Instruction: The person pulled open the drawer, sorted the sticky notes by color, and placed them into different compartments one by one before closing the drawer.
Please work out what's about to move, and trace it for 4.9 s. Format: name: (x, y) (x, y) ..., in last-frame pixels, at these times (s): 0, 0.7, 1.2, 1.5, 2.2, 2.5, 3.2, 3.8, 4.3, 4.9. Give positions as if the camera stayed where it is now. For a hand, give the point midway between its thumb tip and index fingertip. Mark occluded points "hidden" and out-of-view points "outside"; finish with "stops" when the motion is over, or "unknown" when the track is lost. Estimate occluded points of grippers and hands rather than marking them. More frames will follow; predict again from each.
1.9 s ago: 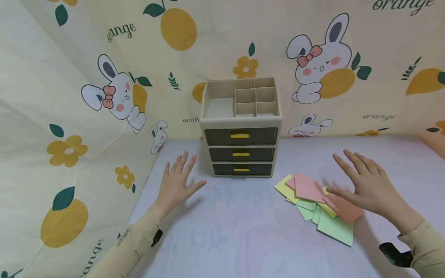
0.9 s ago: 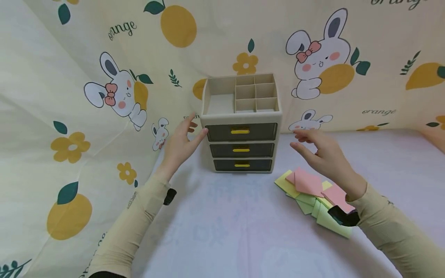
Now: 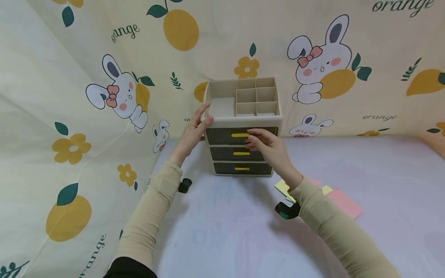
translucent gray drawer with yellow handle: (241, 136) (240, 135) (240, 139) (241, 143) (242, 152) stops
right hand: (252, 134) (250, 133) (250, 138) (251, 144) (253, 161) (254, 164) (280, 162) (317, 160) (323, 172) (318, 185)

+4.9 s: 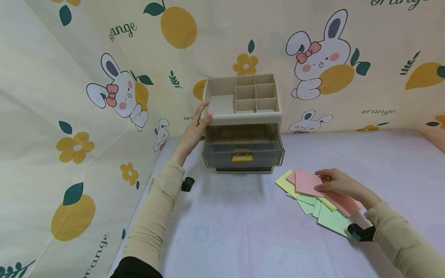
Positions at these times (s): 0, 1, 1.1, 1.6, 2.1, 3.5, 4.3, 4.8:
pink sticky note pad: (309, 183) (314, 172) (316, 169) (325, 142) (290, 125) (224, 148) (224, 151) (224, 152)
right hand: (318, 181) (331, 163) (333, 161) (346, 134) (315, 113) (236, 135) (236, 142) (240, 137)

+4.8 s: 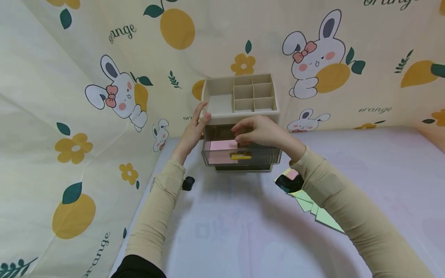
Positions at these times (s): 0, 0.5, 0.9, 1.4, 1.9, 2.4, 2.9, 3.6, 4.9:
pink sticky note pad: (293, 174) (293, 174) (293, 174) (293, 174) (301, 176) (303, 173) (305, 171) (319, 150) (257, 115)
right hand: (238, 135) (274, 128) (311, 139) (317, 160) (311, 173) (311, 171) (320, 166) (338, 146) (280, 110)

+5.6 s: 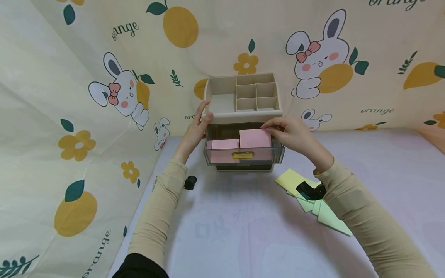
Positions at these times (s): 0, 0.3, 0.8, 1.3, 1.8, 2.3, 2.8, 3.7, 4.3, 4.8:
right hand: (269, 130) (267, 132) (267, 133) (266, 133) (271, 131) (300, 138) (328, 158) (342, 189) (349, 188) (354, 182)

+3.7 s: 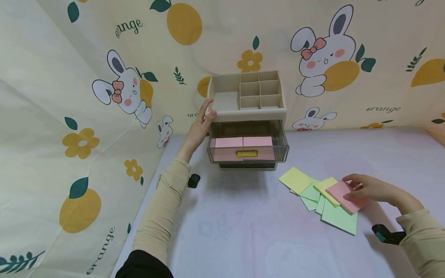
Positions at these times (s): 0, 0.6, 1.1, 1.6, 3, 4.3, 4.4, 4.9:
pink sticky note pad: (347, 196) (349, 196) (347, 189) (347, 182) (347, 172) (288, 110) (282, 112) (261, 131)
right hand: (347, 189) (354, 188) (359, 182) (361, 173) (362, 159) (315, 100) (306, 102) (278, 120)

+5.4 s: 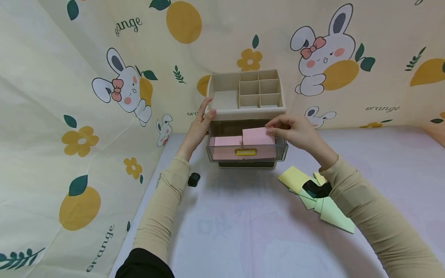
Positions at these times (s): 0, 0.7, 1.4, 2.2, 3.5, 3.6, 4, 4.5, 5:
pink sticky note pad: (339, 186) (339, 186) (339, 186) (339, 186) (339, 186) (340, 187) (340, 186) (341, 184) (342, 172)
right hand: (270, 130) (272, 130) (272, 127) (314, 131) (347, 177) (348, 180) (351, 183) (354, 178) (360, 163)

